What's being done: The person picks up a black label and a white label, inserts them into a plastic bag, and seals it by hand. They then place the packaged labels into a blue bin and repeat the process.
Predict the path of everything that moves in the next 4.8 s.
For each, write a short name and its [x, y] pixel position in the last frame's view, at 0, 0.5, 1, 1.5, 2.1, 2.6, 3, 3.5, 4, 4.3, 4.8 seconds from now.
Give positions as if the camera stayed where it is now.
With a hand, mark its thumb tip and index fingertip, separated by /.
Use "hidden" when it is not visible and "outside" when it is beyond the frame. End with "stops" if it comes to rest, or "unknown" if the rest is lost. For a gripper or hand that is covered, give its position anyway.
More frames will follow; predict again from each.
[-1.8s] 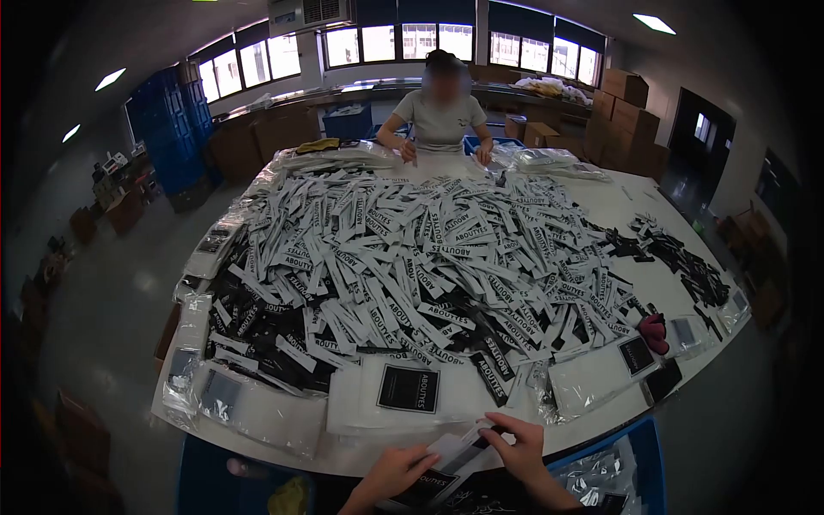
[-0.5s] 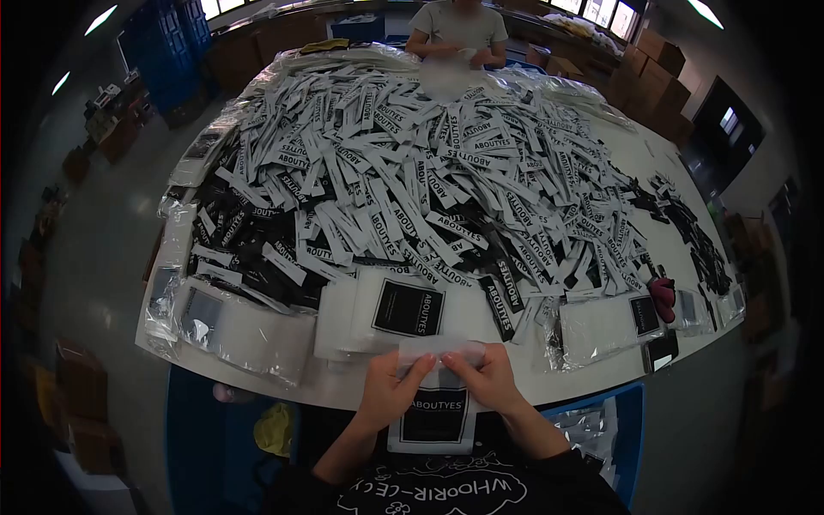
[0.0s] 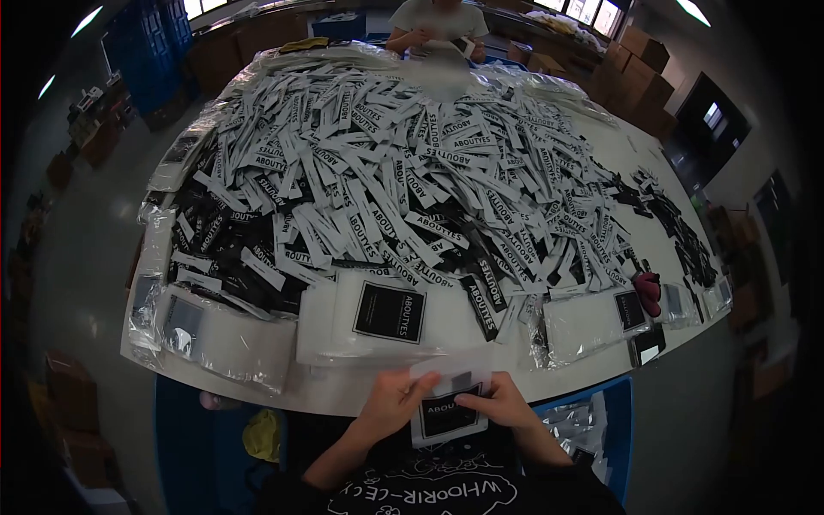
clear plastic bag with black print: [399, 315] [399, 315] [389, 317] [389, 318] [389, 319] [378, 347] [393, 356] [401, 362] [398, 361] [369, 395] [385, 401]
black label: hidden hidden [433, 278] [557, 329] [513, 349] [456, 400] [483, 363] [458, 377] [463, 375] [469, 399] [511, 376]
white label: hidden hidden hidden [530, 313] [489, 352] [451, 400] [472, 364] [463, 364] [454, 364] [450, 400] [497, 367]
left hand: [429, 374]/[432, 368] [439, 359]/[444, 338] [422, 365]/[424, 343] unknown
right hand: [458, 402]/[454, 390] [516, 336]/[522, 315] [421, 287]/[435, 271] [547, 312]/[549, 324] [498, 334]/[494, 332] [435, 388]/[433, 395] [452, 369]/[445, 374] [425, 400]/[423, 380] [451, 384]/[442, 356] [433, 415]/[432, 392] [494, 365]/[485, 353]

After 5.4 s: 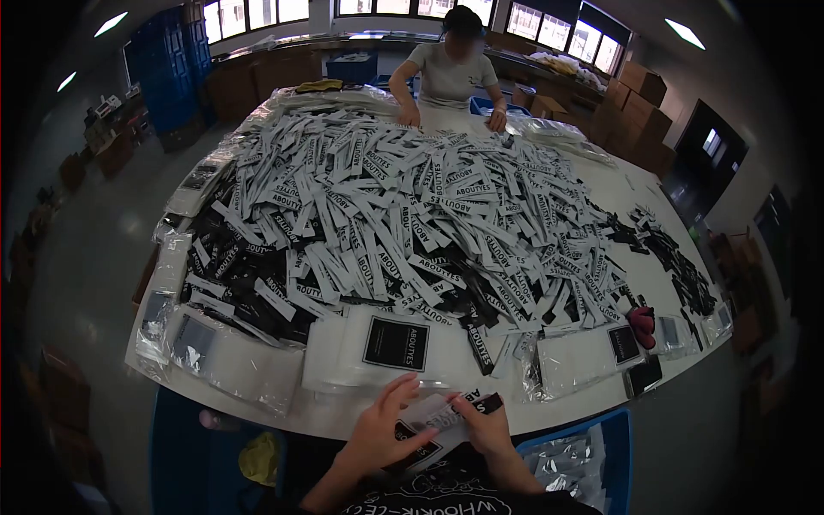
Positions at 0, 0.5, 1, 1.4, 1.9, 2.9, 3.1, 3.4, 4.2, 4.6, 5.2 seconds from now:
clear plastic bag with black print: [415, 435] [424, 455] [422, 420] [427, 428] [531, 456] hidden hidden hidden hidden hidden hidden
clear plastic bag with black print: [406, 345] [406, 345] [406, 345] [406, 345] [406, 345] [406, 345] [405, 343] [397, 347] [411, 381] [409, 395] [380, 407]
black label: hidden hidden hidden hidden hidden [504, 296] [532, 294] [515, 372] [490, 385] [449, 420] [426, 429]
white label: hidden hidden hidden hidden hidden hidden hidden [504, 369] [478, 382] [437, 430] [415, 411]
left hand: [440, 431]/[420, 398] [424, 444]/[419, 442] [414, 396]/[418, 394] [414, 401]/[418, 397] [435, 410]/[434, 393] [430, 389]/[428, 366] [430, 386]/[425, 365] [409, 376]/[405, 366] [416, 413]/[426, 391] [431, 421]/[424, 414] [421, 420]/[415, 410]
right hand: [454, 403]/[450, 390] [458, 444]/[444, 436] [445, 405]/[434, 393] [444, 403]/[438, 397] [537, 460]/[535, 437] [502, 308]/[508, 296] [514, 292]/[514, 298] [488, 368]/[490, 365] [460, 383]/[458, 399] [433, 421]/[438, 417] [425, 426]/[420, 396]

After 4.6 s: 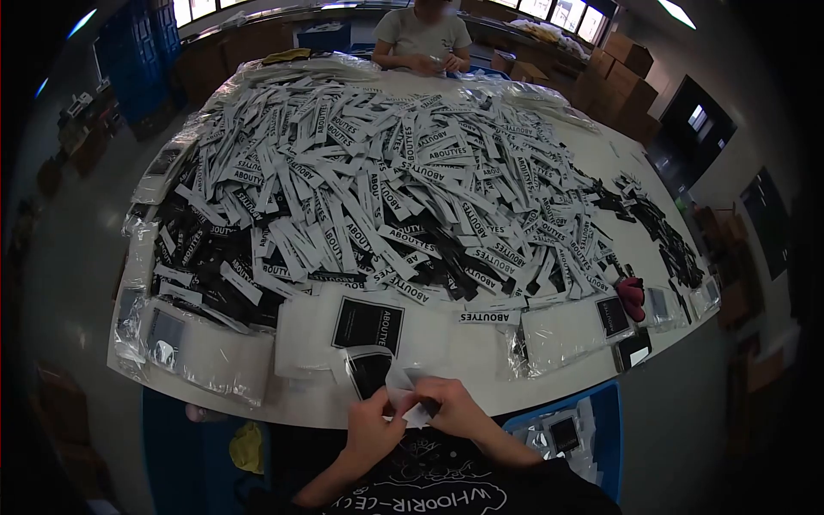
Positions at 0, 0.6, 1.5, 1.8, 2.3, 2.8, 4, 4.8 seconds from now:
clear plastic bag with black print: [384, 381] [354, 395] [385, 412] [396, 405] [397, 416] [404, 439] [418, 425] hidden
black label: [429, 404] [405, 415] [490, 395] [497, 385] [441, 389] hidden hidden hidden
white label: [417, 416] [392, 397] [483, 382] [499, 370] [426, 387] [425, 421] hidden hidden
white label: [488, 317] [488, 317] [488, 317] [488, 317] [488, 317] [488, 317] [488, 317] [471, 310]
left hand: [410, 406]/[403, 398] [399, 405]/[392, 395] [434, 416]/[410, 370] [437, 422]/[407, 362] [383, 392]/[384, 380] [410, 419]/[411, 413] [408, 404]/[410, 402] [413, 367]/[407, 344]
right hand: [412, 407]/[417, 401] [404, 411]/[396, 381] [472, 379]/[465, 366] [520, 363]/[504, 349] [441, 386]/[436, 365] [425, 434]/[413, 420] [434, 406]/[428, 403] [477, 326]/[468, 304]

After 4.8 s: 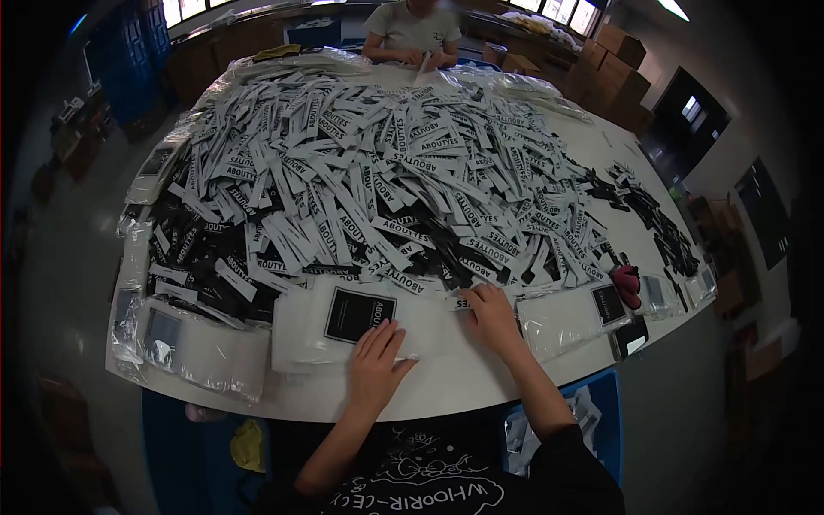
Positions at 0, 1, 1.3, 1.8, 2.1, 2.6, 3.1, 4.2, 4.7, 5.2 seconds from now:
clear plastic bag with black print: [369, 318] [352, 319] [344, 327] [375, 354] [384, 359] [370, 361] [388, 370] [387, 404] [401, 425] [400, 406]
black label: hidden [490, 356] [483, 390] [472, 363] [444, 368] [399, 390] [456, 385] [451, 364] hidden hidden
white label: [466, 300] [488, 367] [495, 392] [484, 368] [456, 365] [410, 409] hidden [469, 372] hidden hidden
left hand: [410, 358]/[404, 335] [375, 341]/[371, 338] [355, 355]/[353, 342] [408, 385]/[407, 365] [424, 403]/[420, 375] [409, 398]/[399, 389] [403, 401]/[387, 387] [423, 396]/[397, 356] [407, 403]/[407, 397] [398, 386]/[401, 377]
right hand: [473, 315]/[464, 294] [476, 345]/[477, 343] [464, 378]/[458, 387] [453, 364]/[447, 371] [429, 378]/[432, 379] [408, 403]/[399, 369] [441, 387]/[442, 374] [441, 372]/[433, 357] [428, 409]/[421, 406] [412, 394]/[405, 390]

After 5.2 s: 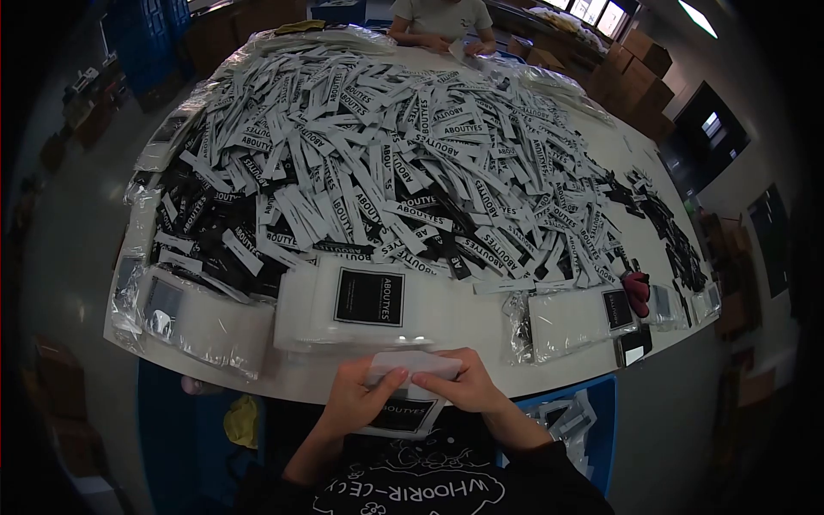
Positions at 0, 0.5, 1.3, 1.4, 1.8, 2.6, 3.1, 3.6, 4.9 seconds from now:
clear plastic bag with black print: [407, 395] [433, 392] hidden hidden hidden hidden hidden hidden hidden
clear plastic bag with black print: [380, 297] [380, 297] [380, 297] [380, 297] [369, 297] [394, 342] [396, 373] [356, 386] [380, 387]
black label: hidden [457, 263] [457, 263] [459, 264] [522, 265] [475, 376] [441, 387] [401, 380] [490, 347]
white label: hidden hidden hidden hidden hidden hidden hidden [413, 395] [496, 359]
left hand: [404, 374]/[408, 364] [414, 366]/[420, 367] [415, 347]/[407, 323] [416, 346]/[408, 323] [408, 339]/[407, 322] [403, 373]/[410, 351] [422, 400]/[420, 372] [403, 381]/[396, 364] [429, 390]/[407, 340]
right hand: [418, 383]/[411, 378] [444, 400]/[440, 391] [482, 284]/[480, 272] [475, 284]/[474, 273] [504, 250]/[508, 248] [464, 366]/[463, 376] [422, 394]/[420, 386] [413, 389]/[406, 352] [475, 350]/[467, 338]

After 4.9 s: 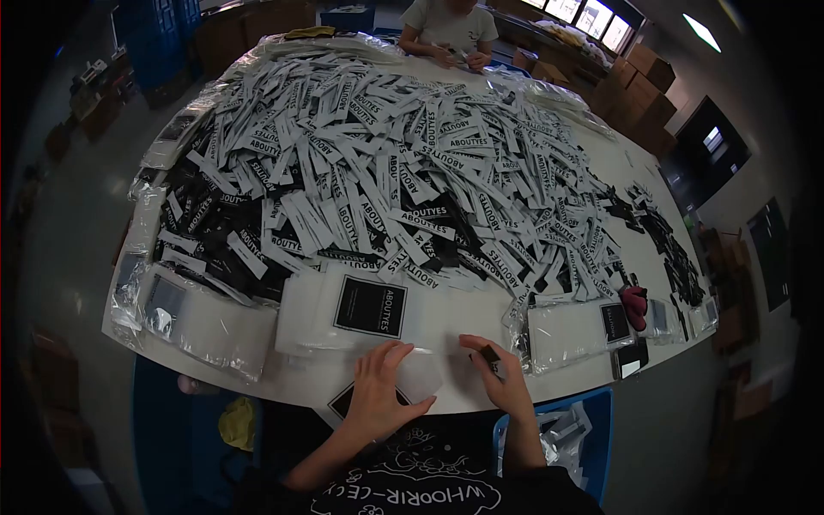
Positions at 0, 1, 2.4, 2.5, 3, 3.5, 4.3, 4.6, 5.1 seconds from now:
clear plastic bag with black print: [384, 393] [385, 415] [414, 407] [417, 395] [530, 456] hidden hidden hidden hidden
clear plastic bag with black print: [381, 309] [381, 309] [381, 309] [381, 309] [381, 309] [380, 311] [374, 310] [374, 311] [387, 347]
black label: [491, 357] [406, 397] hidden hidden hidden hidden hidden hidden hidden
white label: [496, 368] [409, 413] hidden hidden hidden hidden hidden hidden hidden
black label: hidden hidden hidden hidden hidden [486, 257] [492, 359] [496, 402] [456, 355]
left hand: [429, 398]/[409, 348] [388, 383]/[389, 382] [403, 380]/[402, 384] [404, 374]/[403, 376] [429, 362]/[428, 343] [418, 352]/[413, 332] [401, 343]/[402, 326] [397, 343]/[399, 321] [421, 392]/[426, 371]
right hand: [475, 359]/[467, 348] [428, 392]/[415, 389] [441, 388]/[435, 380] [440, 394]/[433, 387] [527, 421]/[528, 393] [487, 266]/[491, 248] [475, 346]/[473, 358] [476, 382]/[473, 393] [444, 363]/[446, 375]

